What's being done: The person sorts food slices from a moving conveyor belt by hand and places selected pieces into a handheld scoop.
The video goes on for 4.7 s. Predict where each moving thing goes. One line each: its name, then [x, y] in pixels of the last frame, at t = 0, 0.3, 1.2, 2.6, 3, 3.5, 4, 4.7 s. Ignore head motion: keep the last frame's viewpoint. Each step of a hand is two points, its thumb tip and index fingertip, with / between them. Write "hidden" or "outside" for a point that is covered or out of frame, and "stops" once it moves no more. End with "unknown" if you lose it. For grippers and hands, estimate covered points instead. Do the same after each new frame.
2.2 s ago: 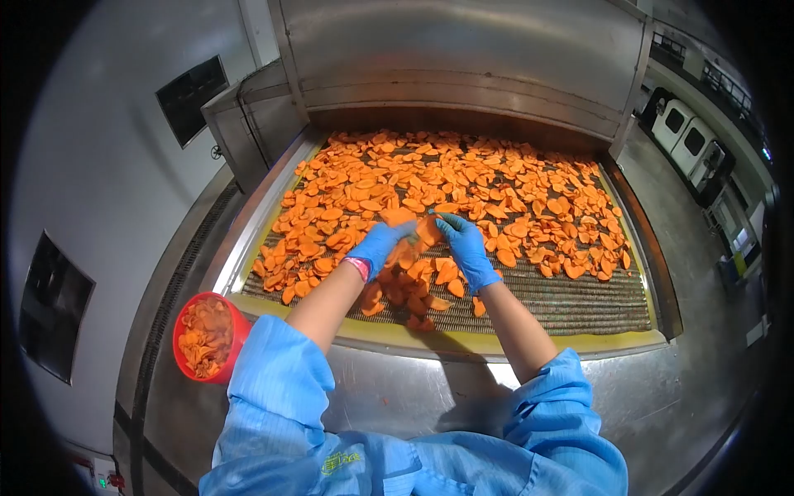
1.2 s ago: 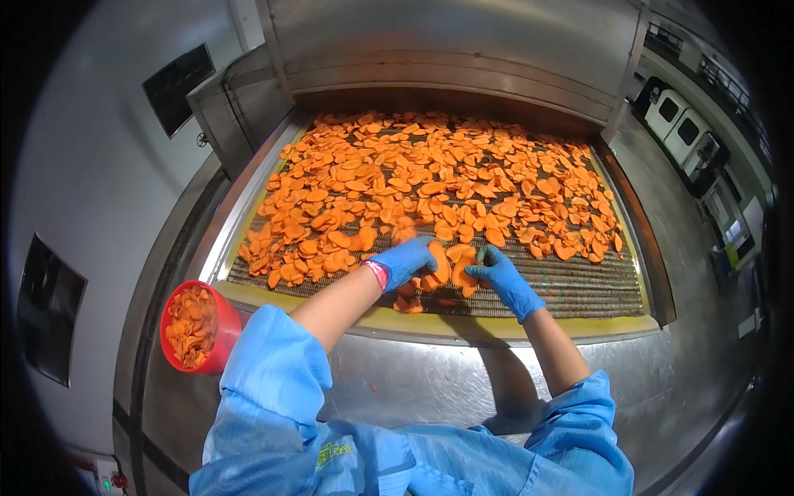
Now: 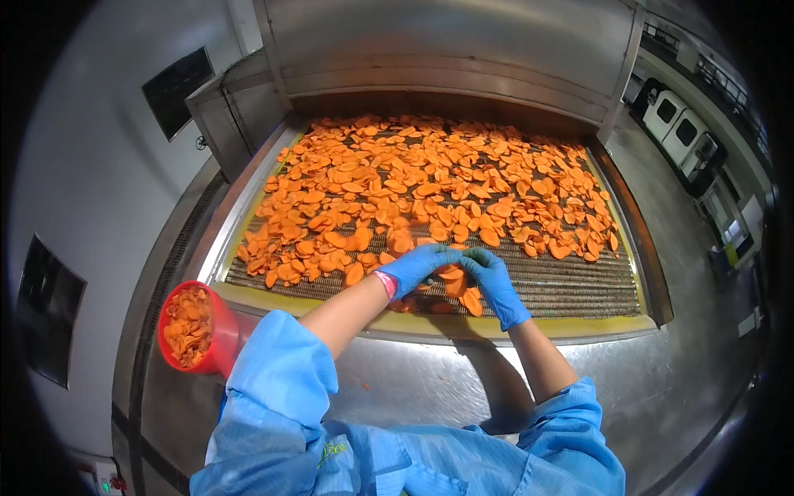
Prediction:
left hand: [458, 262]/[456, 253] [434, 263]/[437, 262] [203, 268]/[213, 254] [263, 360]/[257, 340] [267, 356]/[266, 347] [293, 300]/[282, 279] [346, 367]/[339, 330] [183, 358]/[158, 332]
right hand: [460, 261]/[458, 256] [468, 255]/[464, 255] [370, 281]/[368, 273] [300, 260]/[297, 243] [309, 241]/[308, 237] [307, 247]/[313, 238] [333, 221]/[332, 200] [201, 348]/[165, 321]

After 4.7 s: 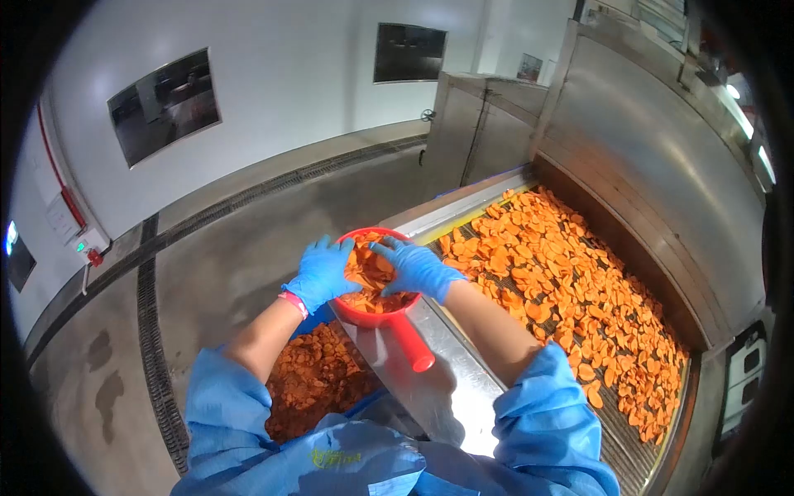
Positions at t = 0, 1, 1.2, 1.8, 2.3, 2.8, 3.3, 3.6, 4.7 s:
handful of orange slices: [368, 265] [369, 272] [372, 260] [450, 233] [655, 365] [658, 403] [656, 440] [662, 454] [642, 467]
left hand: [359, 290]/[349, 245] [363, 280]/[372, 252] [365, 269]/[373, 248] [440, 235]/[446, 221] [652, 361]/[657, 357] [654, 398]/[658, 390] [655, 417]/[656, 405] [658, 426]/[658, 418] [676, 411]/[666, 399]
right hand: [385, 296]/[369, 245] [375, 268]/[375, 261] [376, 269]/[373, 252] [447, 250]/[452, 237] [649, 372]/[651, 360] [664, 409]/[662, 405] [661, 436]/[665, 429] [664, 455]/[675, 441] [667, 454]/[674, 448]

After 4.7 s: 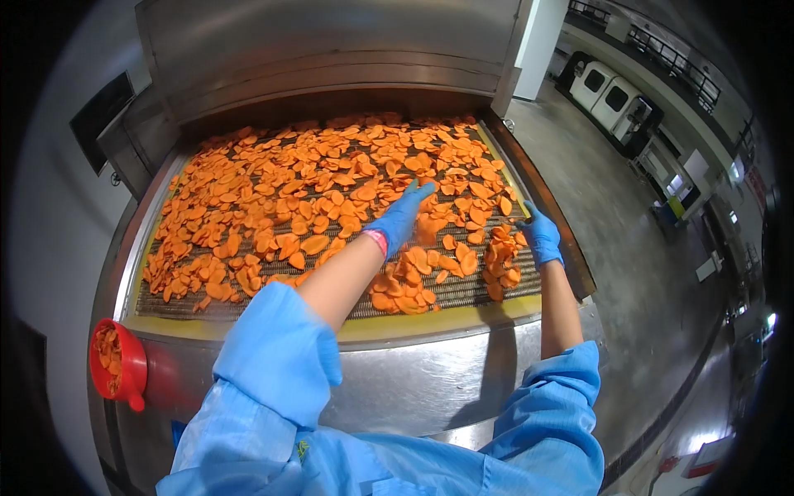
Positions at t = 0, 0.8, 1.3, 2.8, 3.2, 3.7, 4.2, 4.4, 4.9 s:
red plastic scoop: [117, 362] [117, 362] [116, 365] [165, 349] [255, 327] [273, 333] [197, 368] [183, 377] [180, 381]
handful of orange slices: hidden hidden hidden [131, 336] [207, 310] [476, 250] [535, 257] [520, 264] [520, 264]
left hand: [434, 186]/[421, 184] [110, 227]/[124, 214] [95, 396]/[98, 389] [123, 384]/[130, 359] [197, 366]/[210, 341] [223, 376]/[231, 350] [180, 413]/[186, 395] [173, 420]/[177, 404] [172, 421]/[176, 409]
right hand: [522, 217]/[524, 204] [434, 251]/[432, 241] [344, 269]/[333, 252] [134, 361]/[135, 348] [216, 309]/[213, 287] [484, 243]/[483, 227] [549, 239]/[550, 232] [554, 244]/[554, 231] [558, 242]/[559, 223]

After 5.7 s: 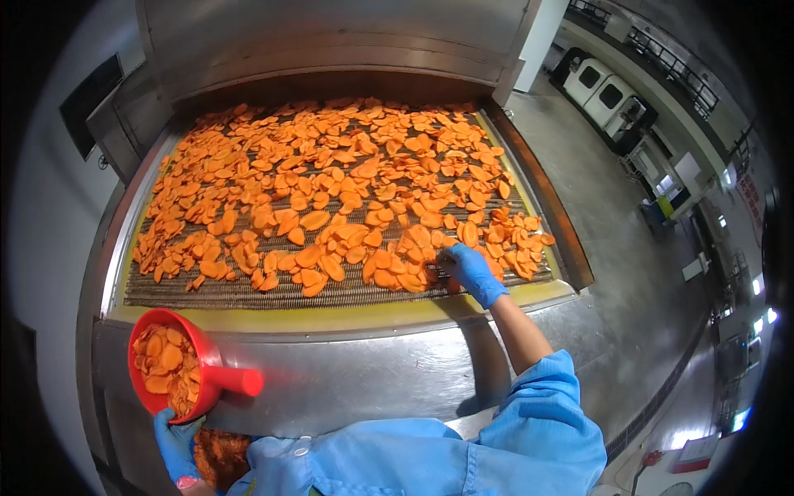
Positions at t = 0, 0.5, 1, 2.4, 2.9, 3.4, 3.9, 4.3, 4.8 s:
red plastic scoop: [175, 366] [176, 367] [175, 367] [173, 369] [171, 372] [157, 375] [158, 374] stops
left hand: [166, 410]/[172, 395] [165, 411]/[172, 396] [167, 413]/[176, 397] [169, 412]/[168, 397] [154, 407]/[149, 386] [130, 390]/[129, 372] [134, 395]/[128, 377] [134, 390]/[129, 366] [133, 391]/[128, 367]
right hand: [443, 265]/[444, 260] [494, 233]/[501, 233] [515, 200]/[517, 188] [361, 254]/[355, 243] [296, 314]/[288, 304] [153, 408]/[130, 396] [171, 408]/[151, 399] [168, 415]/[149, 406] [171, 417]/[157, 405]

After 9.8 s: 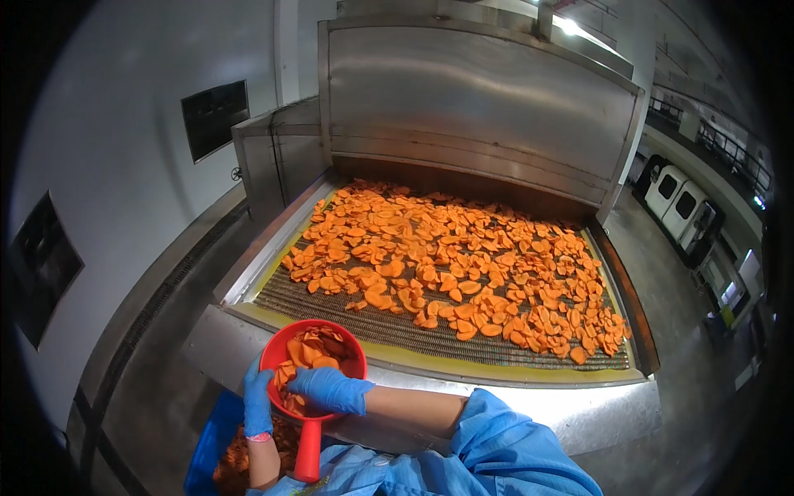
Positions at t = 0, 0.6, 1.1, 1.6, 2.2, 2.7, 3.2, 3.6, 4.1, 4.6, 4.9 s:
red plastic scoop: [313, 370] [310, 370] [311, 370] [312, 371] [310, 373] [310, 373] [271, 366] stops
handful of orange slices: hidden [295, 357] [290, 367] [290, 365] [299, 353] [313, 294] [289, 266] [290, 262] [282, 260] [289, 269] [292, 273]
left hand: [268, 373]/[271, 352] [267, 377]/[268, 354] [267, 373]/[263, 348] [265, 366]/[263, 340] [264, 368]/[263, 341] [265, 368]/[262, 341] [230, 358]/[233, 334] stops
right hand: [302, 399]/[292, 390] [299, 383]/[290, 361] [308, 388]/[297, 376] [309, 384]/[291, 372] [297, 369]/[295, 338] [302, 286]/[297, 288] [286, 248]/[282, 256] [287, 250]/[287, 241] [284, 252]/[278, 241] [288, 251]/[288, 243] [300, 257]/[296, 250]

